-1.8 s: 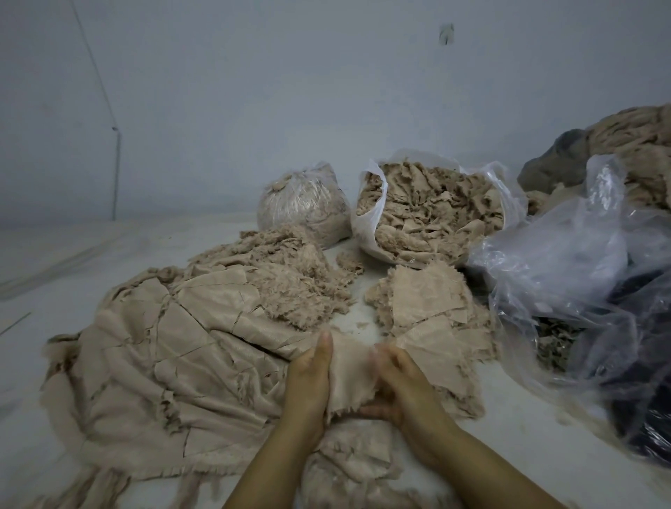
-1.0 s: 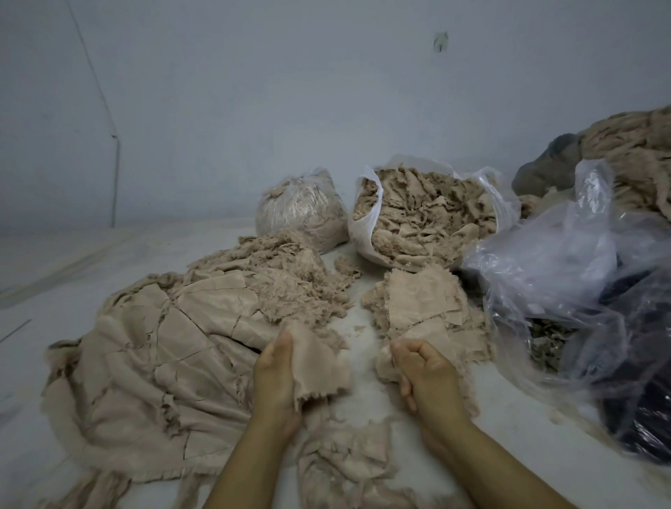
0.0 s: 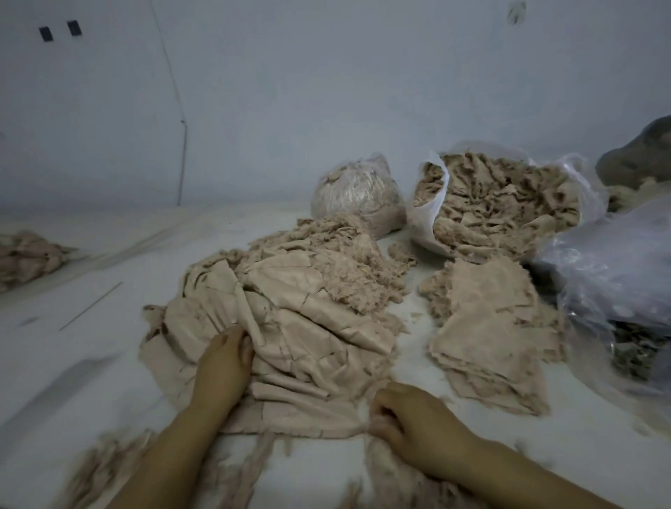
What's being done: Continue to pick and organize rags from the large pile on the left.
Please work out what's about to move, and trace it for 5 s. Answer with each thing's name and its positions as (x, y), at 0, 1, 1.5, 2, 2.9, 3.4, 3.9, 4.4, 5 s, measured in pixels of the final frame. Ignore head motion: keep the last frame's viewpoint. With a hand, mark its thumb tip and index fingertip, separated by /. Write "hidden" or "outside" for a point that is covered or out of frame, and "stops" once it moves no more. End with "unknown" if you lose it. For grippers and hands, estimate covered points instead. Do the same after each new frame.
large beige pre-cut fabric sheet: (267, 346) (247, 337) (257, 334) (256, 338) (251, 340) (245, 342) (244, 341) (250, 344) (240, 348)
beige frayed rag: hidden (385, 365) (395, 377) (399, 391) (359, 354) (405, 336) (461, 330) (499, 343) (499, 343)
left hand: (249, 342)/(247, 331) (346, 336)/(350, 335) (406, 345)/(409, 336) (395, 325)/(402, 337) (358, 315)/(364, 320) (392, 330)/(401, 335) (357, 318)/(367, 331) (384, 356)/(399, 334) (370, 353)/(382, 349)
right hand: (361, 417)/(370, 418) (415, 388)/(415, 400) (408, 370)/(418, 353) (413, 368)/(426, 345) (416, 367)/(402, 386) (420, 318)/(412, 317) (479, 310)/(468, 315) (397, 372)/(396, 366) (392, 362)/(411, 376)

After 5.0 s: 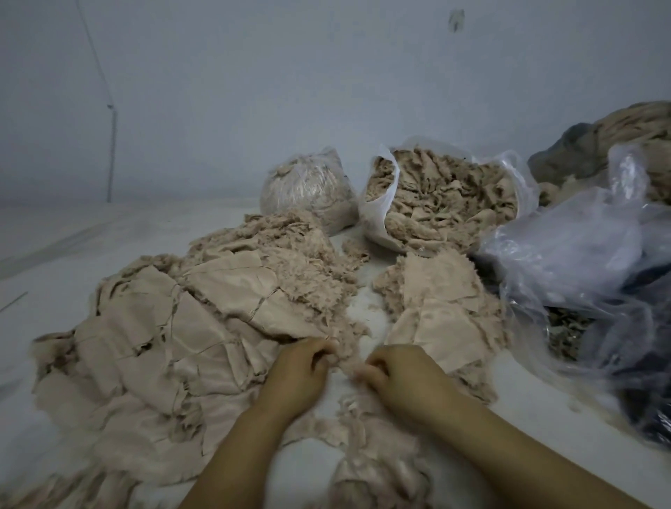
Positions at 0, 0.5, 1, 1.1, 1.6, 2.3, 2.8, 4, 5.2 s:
large beige pre-cut fabric sheet: (173, 362) (172, 361) (176, 365) (174, 360) (172, 359) (182, 366) (182, 366) (197, 363) (197, 367)
beige frayed rag: hidden (319, 336) (335, 339) (335, 334) (367, 375) (387, 367) (357, 376) (460, 339) (460, 339)
beige frayed rag: hidden hidden hidden hidden hidden hidden hidden (313, 429) (353, 421)
left hand: (325, 355)/(337, 349) (299, 340)/(316, 332) (302, 325)/(316, 321) (308, 317)/(321, 307) (279, 269)/(282, 284) (363, 308)/(393, 338) (367, 342)/(378, 347) (310, 377)/(325, 364) (312, 356)/(320, 353)
right hand: (347, 363)/(367, 375) (350, 329)/(353, 346) (324, 331)/(339, 319) (326, 331)/(327, 331) (356, 327)/(368, 346) (387, 319)/(387, 329) (396, 349)/(386, 358) (378, 420)/(404, 431) (382, 386)/(400, 397)

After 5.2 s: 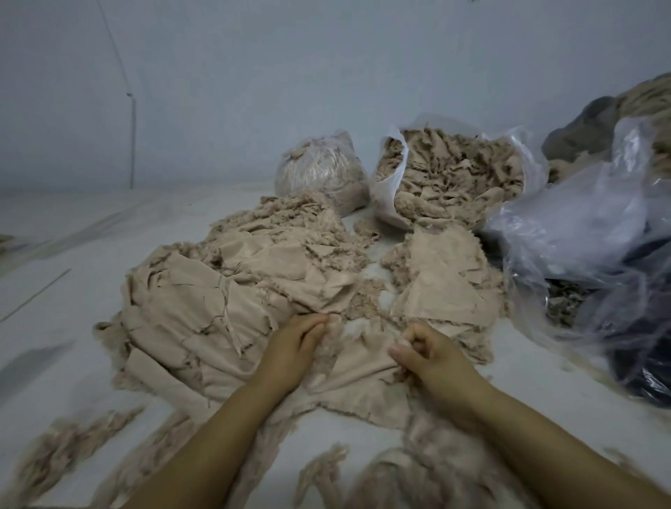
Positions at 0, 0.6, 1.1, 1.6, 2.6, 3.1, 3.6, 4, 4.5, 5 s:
large beige pre-cut fabric sheet: (225, 325) (229, 322) (229, 323) (223, 327) (216, 322) (219, 323) (221, 309) (220, 303) (229, 316) (228, 317)
beige frayed rag: (362, 378) (361, 370) (368, 368) (390, 347) (438, 285) (454, 292) stops
beige frayed rag: hidden hidden hidden hidden hidden hidden hidden hidden (310, 352) (302, 341)
left hand: (324, 322)/(332, 320) (354, 330)/(351, 357) (349, 329)/(325, 360) (331, 318)/(335, 352) (317, 297)/(324, 316) (288, 308)/(302, 296) (293, 299)/(300, 289) (303, 317)/(310, 320) (320, 294)/(321, 308) (322, 275)/(323, 290)
right hand: (387, 346)/(403, 355) (375, 330)/(383, 320) (395, 303)/(389, 338) (440, 289)/(436, 324) (449, 253)/(450, 262) (329, 393)/(328, 391) (331, 400)/(343, 417) (307, 354)/(321, 360) (347, 362)/(367, 370) (321, 385)/(341, 389)

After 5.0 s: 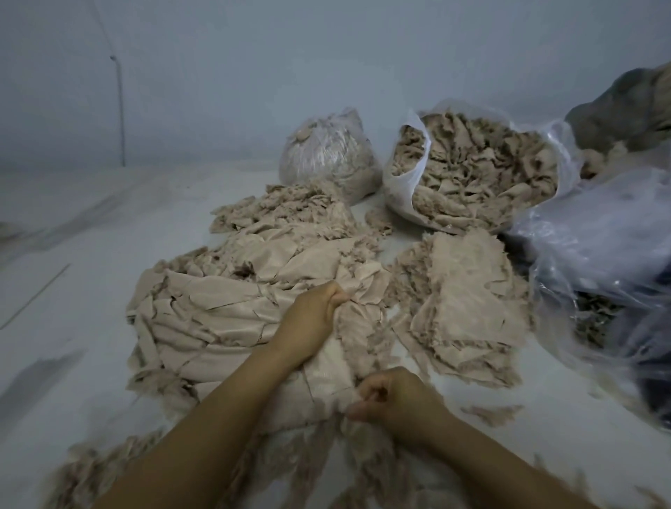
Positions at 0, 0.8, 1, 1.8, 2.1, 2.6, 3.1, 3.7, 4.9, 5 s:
large beige pre-cut fabric sheet: (241, 331) (243, 329) (239, 327) (236, 326) (235, 330) (235, 336) (235, 336) (243, 330) (248, 327) (251, 322)
beige frayed rag: (327, 378) (347, 368) (355, 361) (396, 324) (454, 318) (471, 317) (477, 320) (502, 301) stops
left hand: (340, 290)/(341, 306) (359, 291)/(357, 309) (327, 282)/(333, 298) (361, 316)/(358, 340) (368, 340)/(359, 361) (456, 329)/(460, 305) (464, 326)/(463, 311) (381, 311)/(390, 310) (354, 255)/(356, 271) (396, 272)/(394, 285)
right hand: (343, 409)/(363, 414) (356, 347)/(368, 360) (367, 345)/(369, 349) (422, 297)/(413, 301) (461, 280)/(463, 286) (485, 297)/(479, 293) (476, 346)/(468, 324) (428, 319)/(410, 302) (437, 276)/(434, 298) (435, 272)/(429, 292)

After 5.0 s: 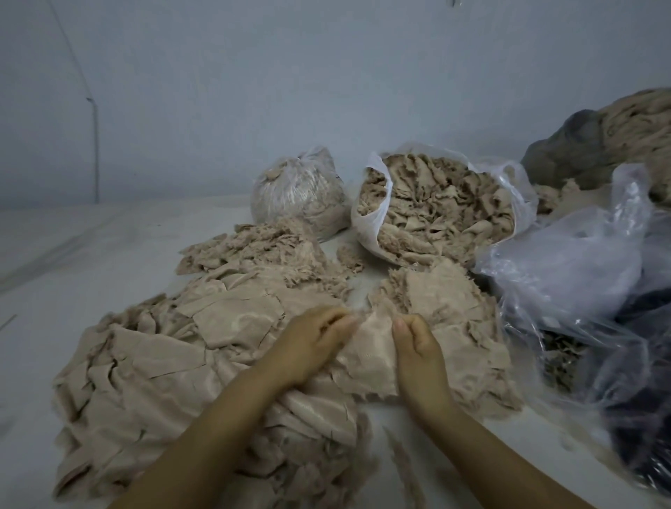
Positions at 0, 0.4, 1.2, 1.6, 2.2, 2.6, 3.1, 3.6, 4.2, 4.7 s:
beige frayed rag: (370, 357) (400, 339) (439, 315) (439, 315) (439, 315) (439, 315) (439, 315) hidden hidden hidden
beige triangular rag: hidden hidden (318, 325) (311, 330) (292, 303) (371, 366) (369, 356) (393, 334) (455, 309) (455, 309)
beige frayed rag: hidden hidden hidden hidden hidden hidden hidden hidden (327, 334) (338, 372)
left hand: (355, 321)/(356, 333) (375, 347)/(373, 349) (293, 322)/(293, 326) (308, 285)/(300, 302) (265, 264)/(269, 278) (331, 350)/(328, 373) (371, 355)/(360, 332) (347, 321)/(346, 345) (304, 316)/(299, 326) (333, 313)/(338, 338)
right hand: (397, 318)/(392, 340) (414, 299)/(409, 321) (324, 349)/(329, 343) (332, 302)/(338, 324) (334, 359)/(350, 375) (380, 333)/(383, 350) (376, 326)/(360, 337) (418, 295)/(410, 318) (350, 330)/(349, 321) (334, 319)/(321, 325)

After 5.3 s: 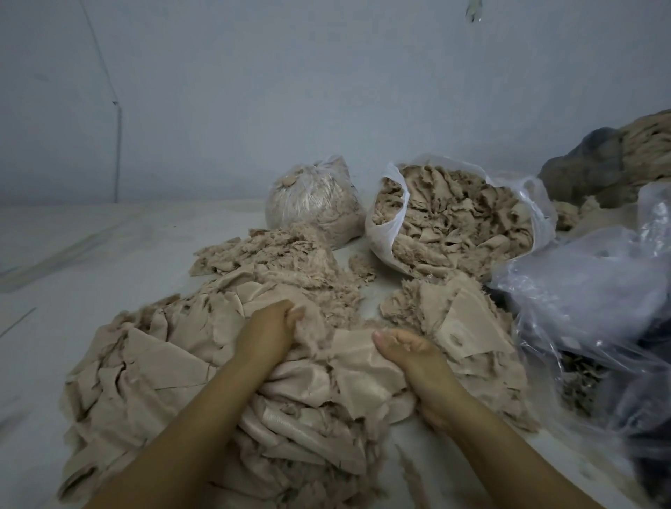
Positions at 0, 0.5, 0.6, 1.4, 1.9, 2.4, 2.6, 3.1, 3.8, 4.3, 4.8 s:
large beige pre-cut fabric sheet: (210, 394) (206, 379) (203, 374) (209, 386) stops
beige frayed rag: (365, 373) (374, 366) (386, 348) (407, 348) (424, 330) (431, 357) (434, 346) (474, 327) (474, 327) (474, 327) hidden
beige frayed rag: hidden hidden hidden (371, 420) (382, 421) (379, 394) (379, 394) (392, 384) (401, 406) (421, 388) (440, 331)
left hand: (293, 304)/(292, 320) (341, 308)/(333, 338) (322, 306)/(309, 336) (411, 362)/(405, 364) (412, 370)/(416, 383) (401, 324)/(403, 352) (388, 323)/(383, 350) (394, 345)/(390, 329) (386, 331)/(395, 353) (360, 329)/(358, 356) (418, 360)/(404, 323)
right hand: (370, 335)/(365, 344) (369, 331)/(365, 347) (396, 309)/(390, 330) (415, 293)/(403, 302) (450, 277)/(435, 288) (413, 301)/(416, 325) (428, 294)/(437, 320) (391, 351)/(383, 361) (378, 365)/(386, 378) (447, 333)/(443, 346) (453, 273)/(451, 288)

